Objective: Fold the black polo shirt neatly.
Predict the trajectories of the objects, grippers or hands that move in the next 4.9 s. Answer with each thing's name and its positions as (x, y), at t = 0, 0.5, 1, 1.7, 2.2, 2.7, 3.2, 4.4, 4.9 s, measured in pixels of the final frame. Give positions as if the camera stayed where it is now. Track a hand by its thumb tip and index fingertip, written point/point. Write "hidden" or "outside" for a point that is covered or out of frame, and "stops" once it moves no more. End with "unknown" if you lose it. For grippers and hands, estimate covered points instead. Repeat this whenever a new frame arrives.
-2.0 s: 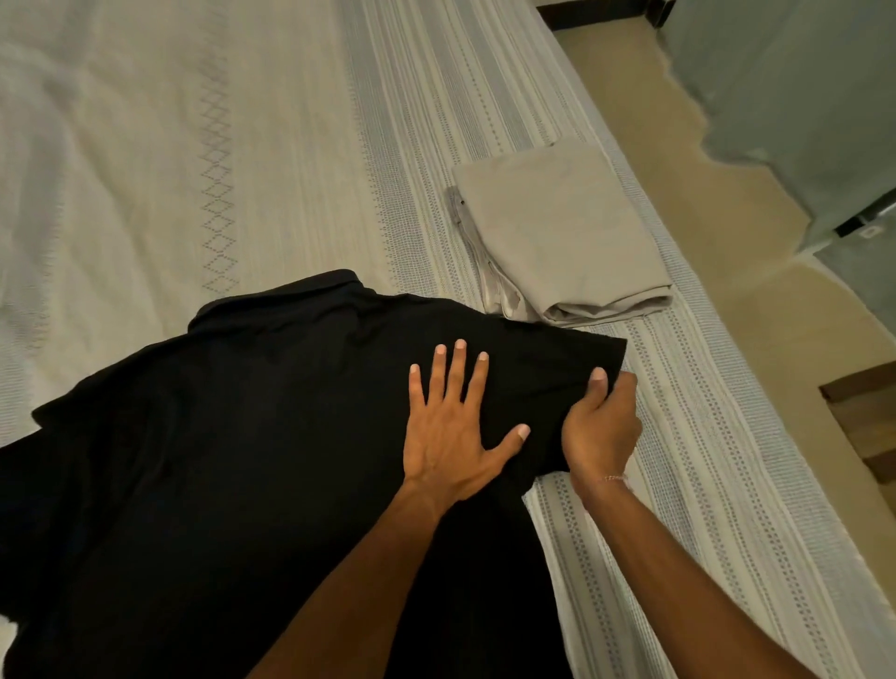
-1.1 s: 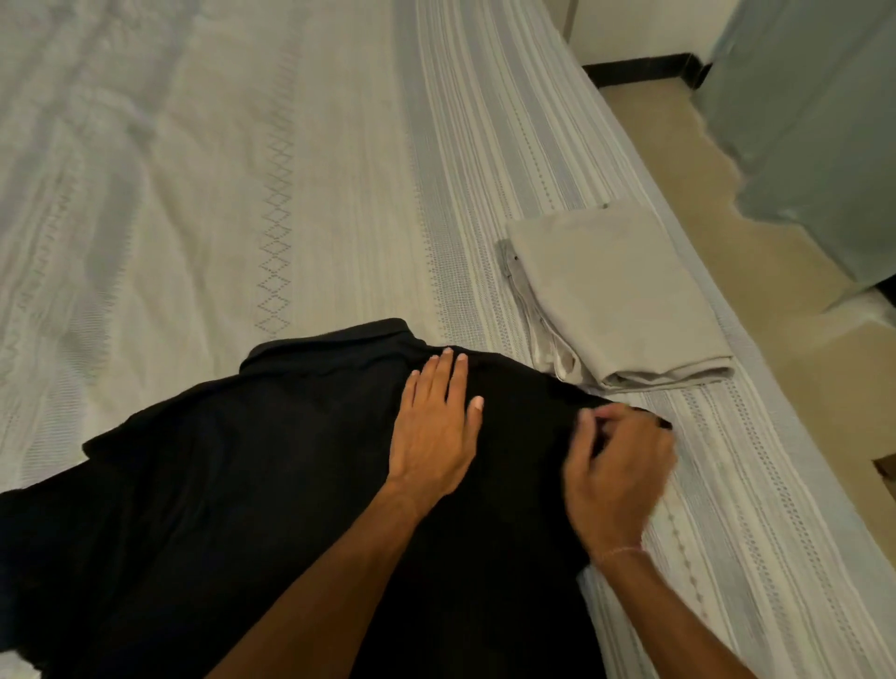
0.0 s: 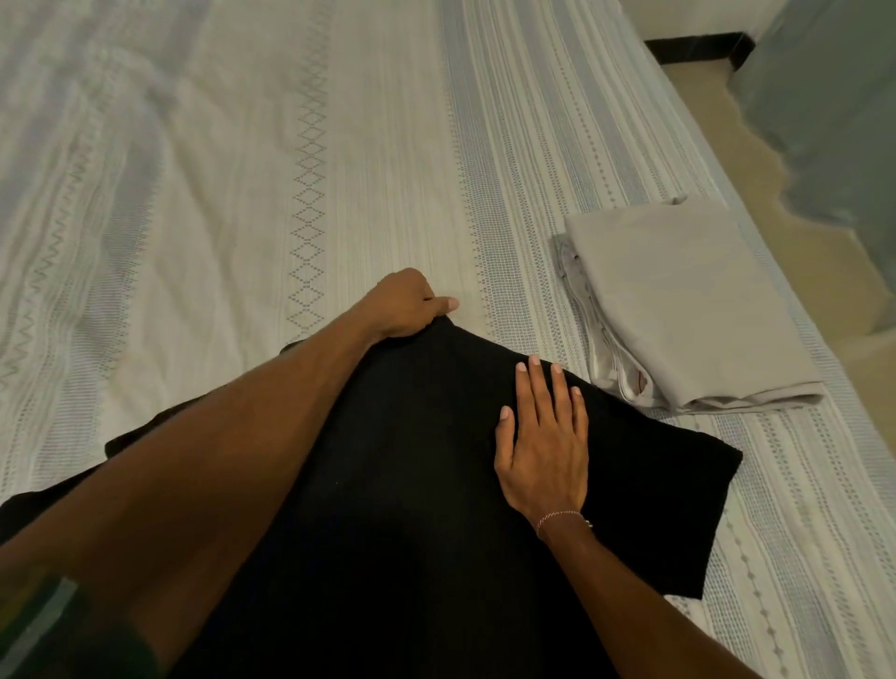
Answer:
black polo shirt: (399, 588) (369, 624) (362, 630) (342, 641) (335, 665) outside outside outside outside
left hand: (455, 303)/(417, 325) (291, 317)/(275, 356) (133, 430)/(128, 457) (66, 503)/(17, 539) (6, 571)/(32, 559) outside outside outside outside
right hand: (511, 408)/(529, 368) (507, 409)/(525, 374) (265, 368)/(307, 363) (160, 486)/(182, 423) (92, 591)/(146, 491) (49, 647)/(132, 486) outside outside outside

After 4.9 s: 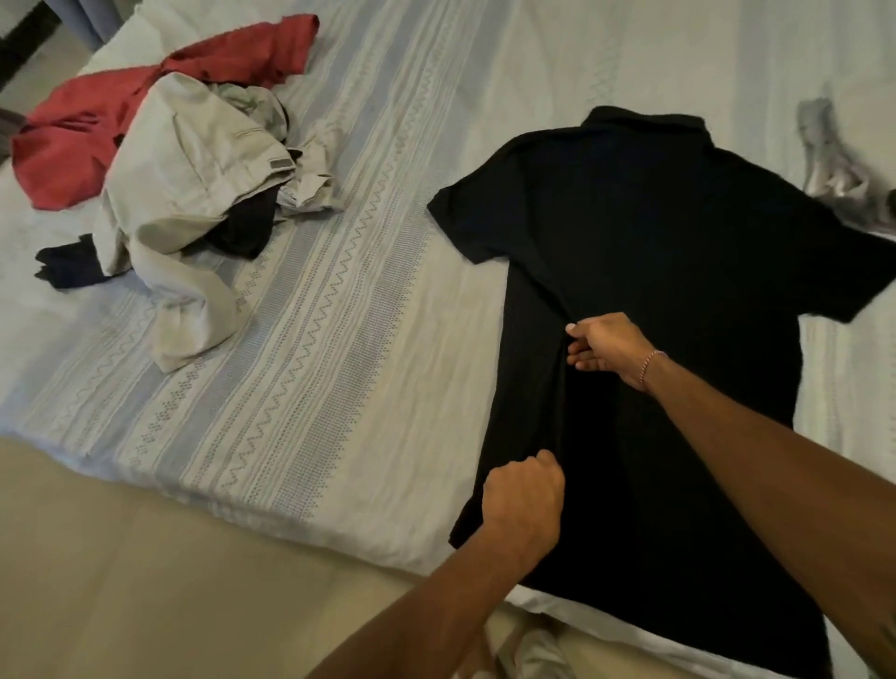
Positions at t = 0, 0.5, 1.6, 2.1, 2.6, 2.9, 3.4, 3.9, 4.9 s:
black polo shirt: (651, 336) (655, 339) (656, 357) (653, 339) (662, 292) (659, 256) (646, 286) (653, 281) (644, 266)
left hand: (535, 495)/(539, 472) (607, 531)/(577, 509) (514, 511)/(470, 480) (530, 283)/(483, 286) (526, 193)/(515, 196) (641, 157)/(645, 141) (552, 156)/(540, 175) (549, 127)/(560, 146) (557, 163)/(555, 168)
right hand: (569, 330)/(565, 335) (591, 359)/(599, 373) (562, 510)/(605, 480) (549, 325)/(551, 291) (566, 238)/(569, 260) (664, 101)/(615, 129) (644, 166)/(653, 171) (683, 176)/(695, 182) (547, 126)/(547, 133)

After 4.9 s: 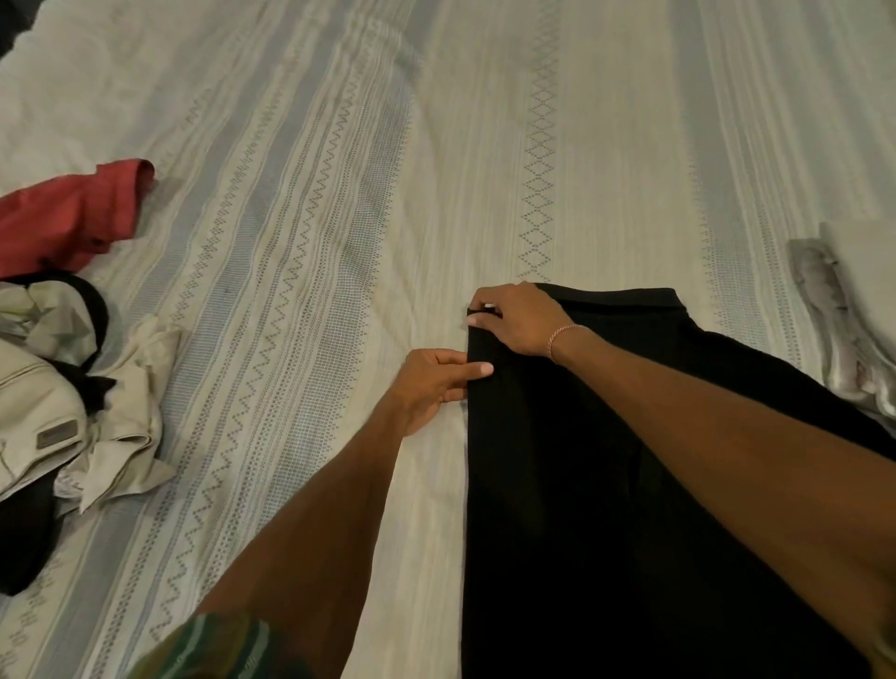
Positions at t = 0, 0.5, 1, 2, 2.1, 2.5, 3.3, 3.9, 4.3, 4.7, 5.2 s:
black polo shirt: (637, 546) (640, 559) (642, 578) (650, 583) (647, 577) (668, 601) (651, 599) (659, 645) outside outside outside
left hand: (489, 370)/(488, 365) (487, 354)/(480, 362) (527, 379)/(514, 344) (561, 392)/(518, 327) (553, 395)/(520, 335) (560, 393)/(553, 390) (481, 402)/(472, 383) (567, 574)/(556, 494) outside/(571, 591) outside outside
right hand: (468, 312)/(472, 313) (558, 382)/(600, 353) (601, 417)/(618, 447) (627, 450)/(698, 444) (612, 449)/(688, 456) (590, 433)/(618, 398) (505, 461)/(516, 402) (574, 643)/(589, 624) outside outside outside

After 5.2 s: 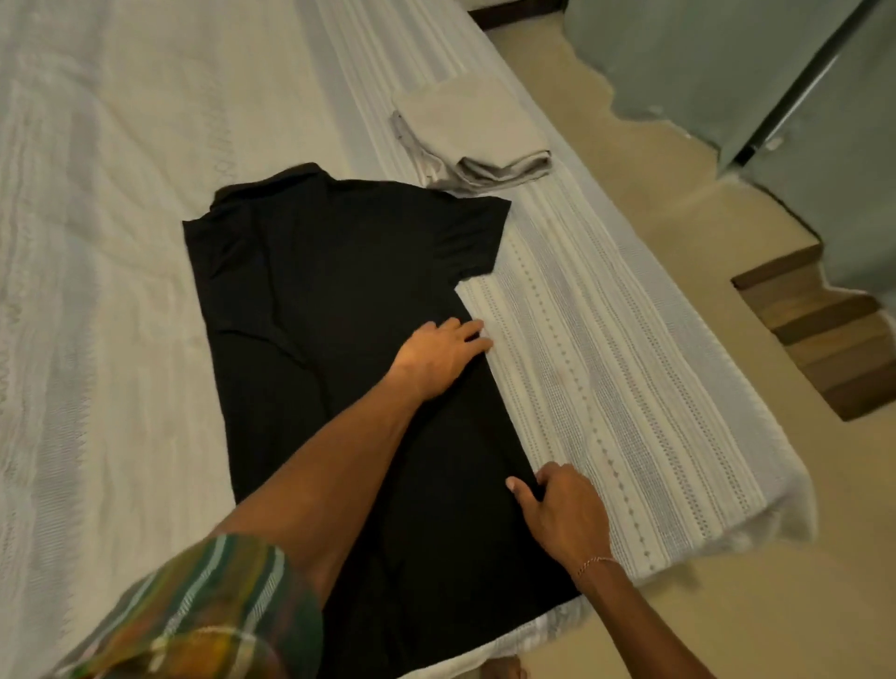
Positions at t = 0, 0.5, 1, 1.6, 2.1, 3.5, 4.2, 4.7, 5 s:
black polo shirt: (364, 378) (354, 381) (311, 391) (306, 396) (308, 396) (292, 308) (285, 299) (289, 311) (292, 311)
left hand: (455, 357)/(490, 332) (445, 316)/(452, 319) (342, 358)/(355, 348) (334, 378)/(334, 367) (386, 418)/(375, 372) (275, 202)/(289, 207) (222, 211)/(202, 205) (356, 187)/(329, 186) (346, 172)/(341, 183)
right hand: (510, 475)/(537, 498) (487, 511)/(503, 492) (398, 566)/(371, 477) (348, 583)/(370, 546) (347, 622)/(360, 509) (302, 233)/(295, 222) (343, 202)/(359, 189) (338, 232)/(351, 239) (338, 239)/(362, 256)

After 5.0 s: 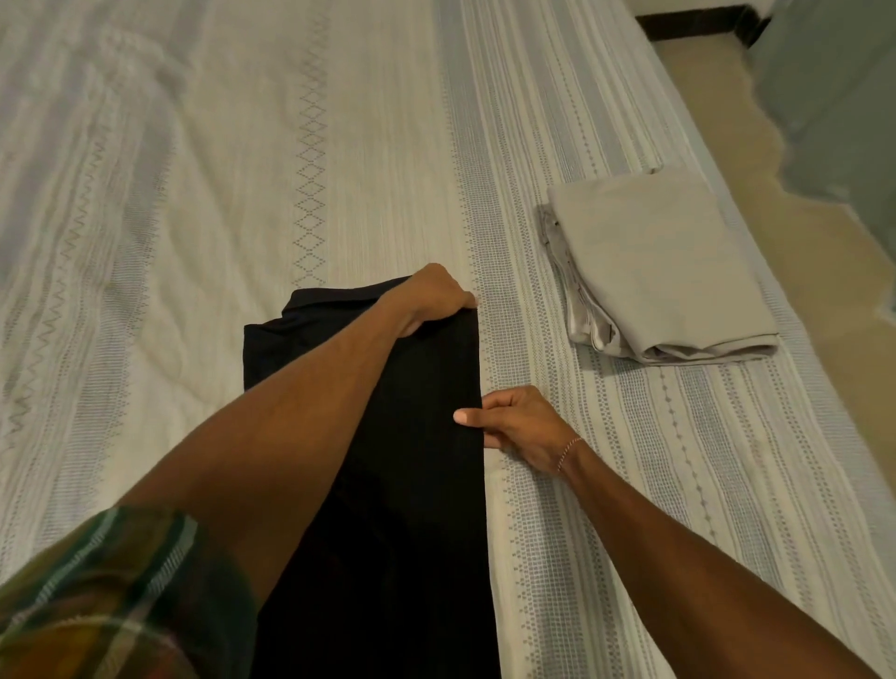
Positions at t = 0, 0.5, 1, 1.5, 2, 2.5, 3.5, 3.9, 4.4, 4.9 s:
black polo shirt: (367, 511) (368, 506) (371, 506) (366, 524) (367, 538) (357, 539) (369, 540) (370, 573) (371, 637) outside
left hand: (475, 301)/(463, 311) (469, 318)/(463, 297) (460, 293)/(447, 273) (294, 372)/(266, 397) (269, 393)/(270, 406) (279, 374)/(268, 383) (413, 439)/(405, 387) (352, 548)/(334, 585) (340, 624)/(355, 577) outside
right hand: (449, 417)/(473, 431) (462, 410)/(489, 428) (460, 410)/(481, 427) (409, 412)/(425, 380) (321, 453)/(384, 362) (349, 419)/(367, 372) (419, 430)/(428, 383) (380, 541)/(416, 514) (391, 648)/(364, 598) outside

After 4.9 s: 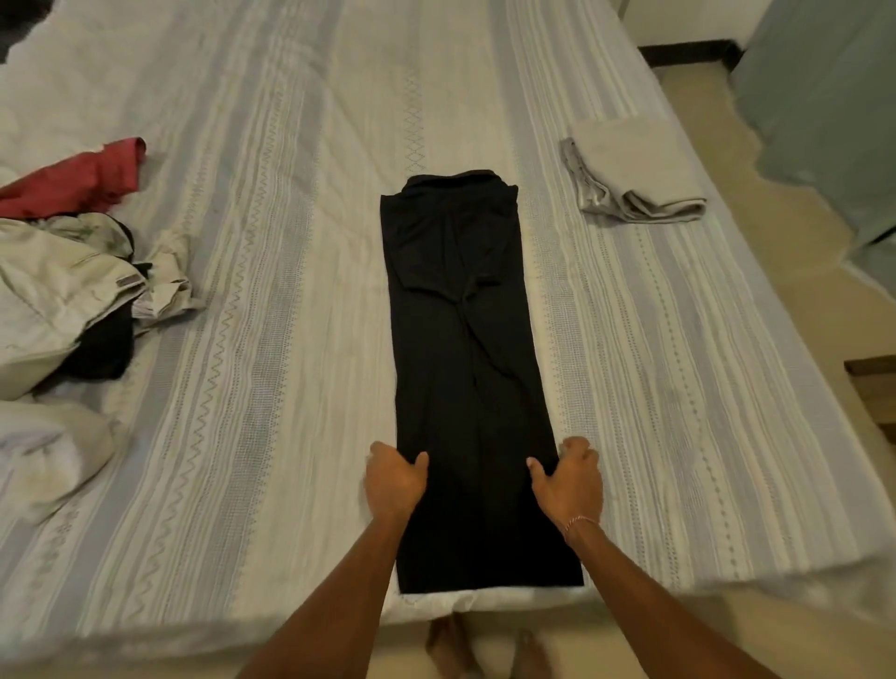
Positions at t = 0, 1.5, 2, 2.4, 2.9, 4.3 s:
black polo shirt: (465, 357) (461, 315) (463, 317) (464, 320) (464, 300) (458, 265)
left hand: (425, 453)/(393, 459) (434, 373)/(418, 354) (477, 416)/(457, 372) (413, 425)/(406, 446) (407, 398)/(411, 402) (461, 299)/(448, 270)
right hand: (530, 460)/(561, 451) (534, 368)/(547, 359) (501, 412)/(517, 379) (543, 418)/(555, 413) (556, 392)/(548, 400) (475, 290)/(482, 264)

